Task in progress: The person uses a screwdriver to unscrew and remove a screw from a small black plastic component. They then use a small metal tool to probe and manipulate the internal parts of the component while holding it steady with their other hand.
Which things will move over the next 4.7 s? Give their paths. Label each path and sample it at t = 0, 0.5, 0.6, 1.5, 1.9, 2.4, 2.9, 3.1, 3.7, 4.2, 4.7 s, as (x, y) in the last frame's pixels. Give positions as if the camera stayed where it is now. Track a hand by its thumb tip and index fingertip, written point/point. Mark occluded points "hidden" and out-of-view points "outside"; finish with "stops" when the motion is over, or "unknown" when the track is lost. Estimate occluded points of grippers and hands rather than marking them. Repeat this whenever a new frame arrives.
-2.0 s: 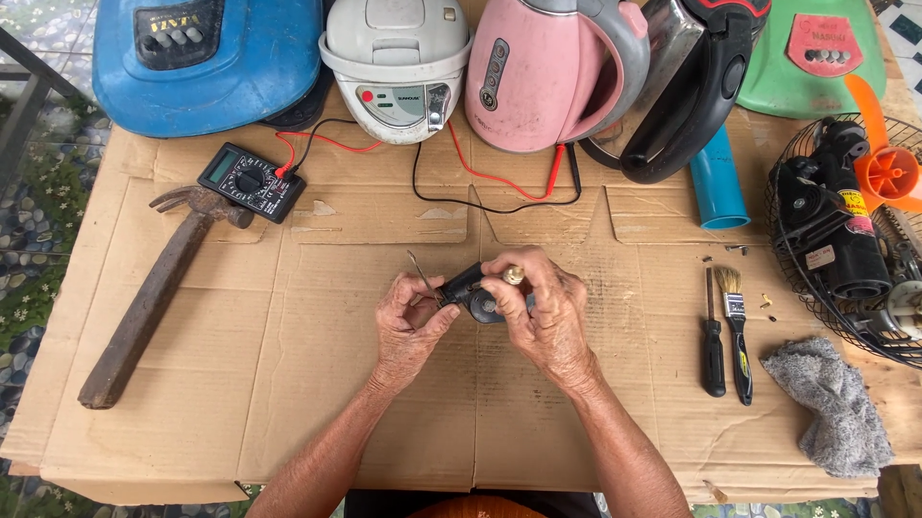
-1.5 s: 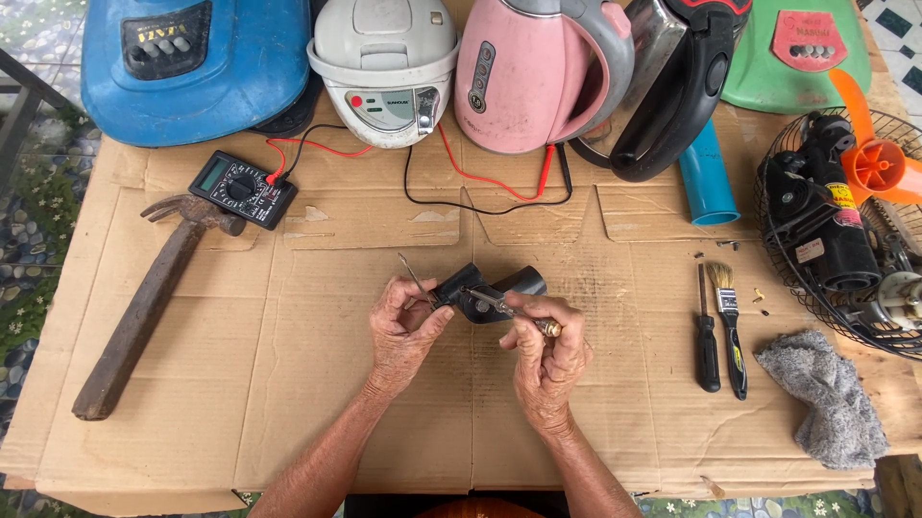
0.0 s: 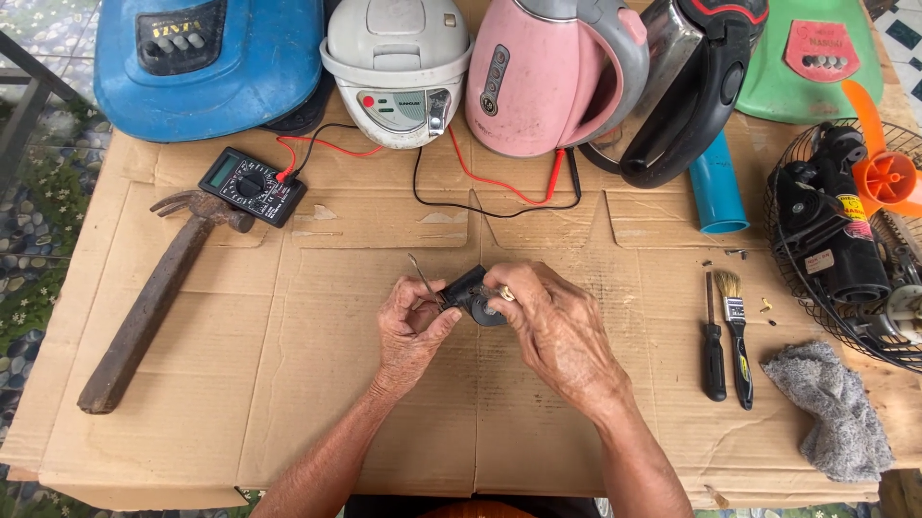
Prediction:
clear tester screwdriver with brass cap: (496, 292) (507, 281) (514, 287) (512, 285) (531, 308) (508, 293) (523, 306) (511, 317) (531, 291) (504, 314) (524, 277)
right hand: (490, 296)/(487, 275) (498, 277)/(505, 265) (512, 283)/(520, 274) (509, 276)/(521, 272) (549, 307)/(561, 312) (503, 303)/(499, 281) (520, 305)/(535, 300) (505, 326)/(512, 314) (541, 281)/(548, 282) (488, 315)/(493, 301) (522, 267)/(543, 262)

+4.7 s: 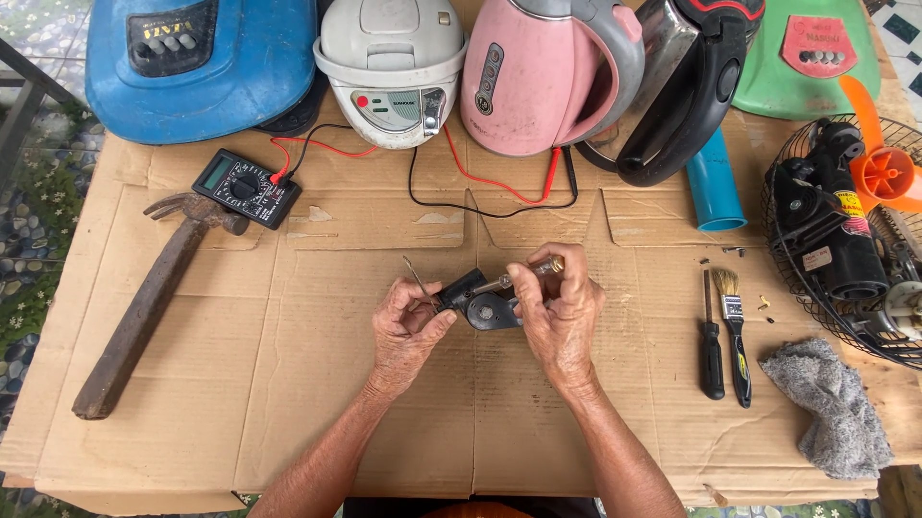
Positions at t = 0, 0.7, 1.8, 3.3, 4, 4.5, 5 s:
clear tester screwdriver with brass cap: (517, 276) (508, 302) (504, 296) (518, 307) (513, 293) (497, 304) (509, 282)
right hand: (515, 267)/(536, 261) (501, 314)/(504, 300) (503, 302)/(496, 282) (515, 304)/(533, 300) (510, 286)/(525, 281) (490, 311)/(487, 293) (498, 278)/(518, 274)

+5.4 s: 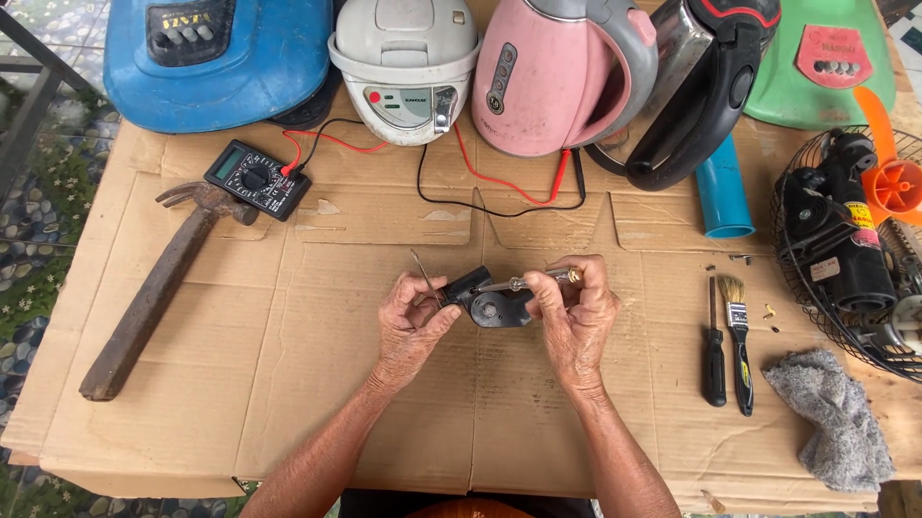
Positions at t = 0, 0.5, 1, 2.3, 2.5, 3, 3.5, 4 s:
clear tester screwdriver with brass cap: (527, 282) (521, 298) (519, 311) (505, 318) (499, 309) (498, 287) (496, 292) (508, 274)
right hand: (531, 270)/(552, 273) (528, 301)/(532, 288) (518, 329)/(517, 315) (536, 341)/(501, 319) (500, 301)/(494, 308) (478, 298)/(496, 280) (485, 295)/(483, 280) (497, 268)/(509, 260)

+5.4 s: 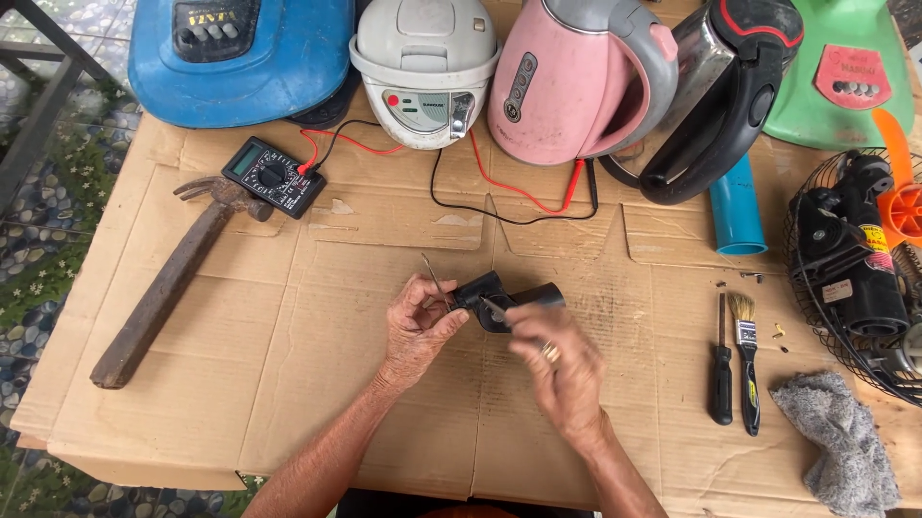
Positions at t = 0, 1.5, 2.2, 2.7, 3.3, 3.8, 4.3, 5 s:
black plastic hinged joint with metal link: (494, 304) (492, 306) (494, 305) (493, 304) (491, 305) (476, 298) (487, 306) (469, 297)
clear tester screwdriver with brass cap: (521, 328) (530, 305) (534, 293) (540, 289) (522, 293) (501, 307) (514, 287) (496, 296)
right hand: (511, 338)/(517, 327) (532, 305)/(543, 298) (535, 281)/(550, 282) (543, 279)/(551, 281) (512, 286)/(531, 281) (486, 308)/(490, 302) (505, 295)/(508, 279) (476, 301)/(484, 289)

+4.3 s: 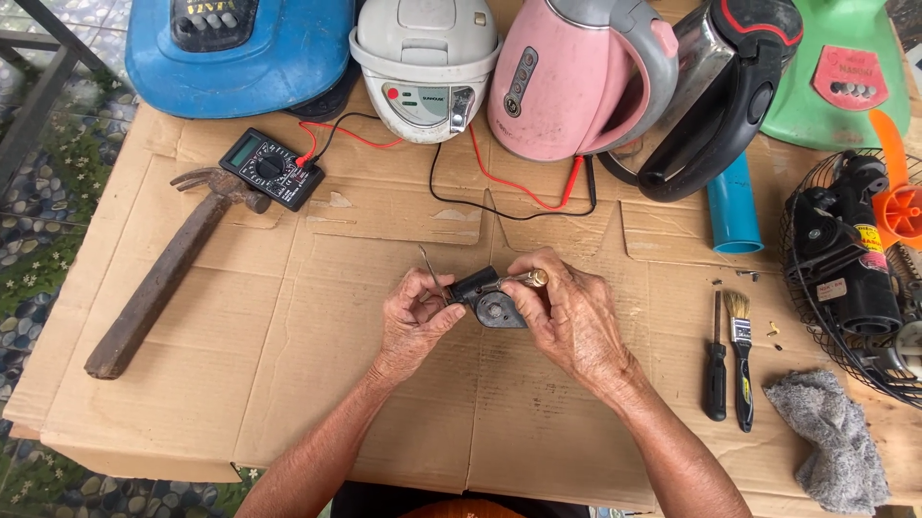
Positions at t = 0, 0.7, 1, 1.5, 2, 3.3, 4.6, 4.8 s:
black plastic hinged joint with metal link: (487, 299) (468, 291) (473, 293) (467, 291) (470, 292) (477, 292) (490, 301) (493, 298)
clear tester screwdriver with brass cap: (514, 279) (497, 288) (497, 279) (497, 282) (494, 294) (502, 323) (538, 313) (582, 308)
right hand: (505, 287)/(509, 271) (477, 293)/(484, 281) (482, 286)/(485, 275) (478, 290)/(486, 281) (483, 294)/(485, 286) (498, 329)/(496, 318) (540, 324)/(535, 316) (591, 315)/(598, 307)

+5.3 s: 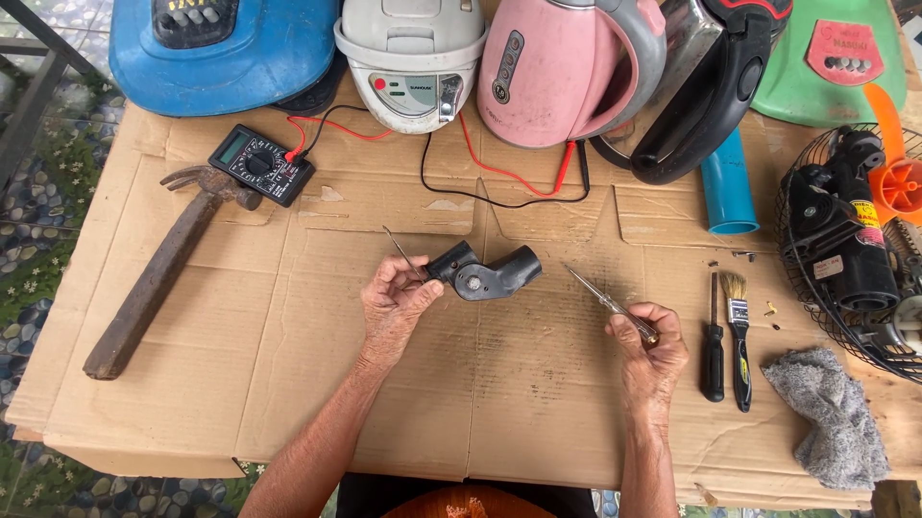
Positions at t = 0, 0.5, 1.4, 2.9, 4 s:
black plastic hinged joint with metal link: (480, 276) (482, 277) (479, 277) (461, 266) (459, 269)
clear tester screwdriver with brass cap: (612, 305) (634, 308) (520, 260) (496, 260) (488, 266)
right hand: (615, 313)/(632, 308) (653, 319)/(665, 310) (531, 258)/(541, 247) (483, 256)/(490, 251) (481, 264)/(465, 248)

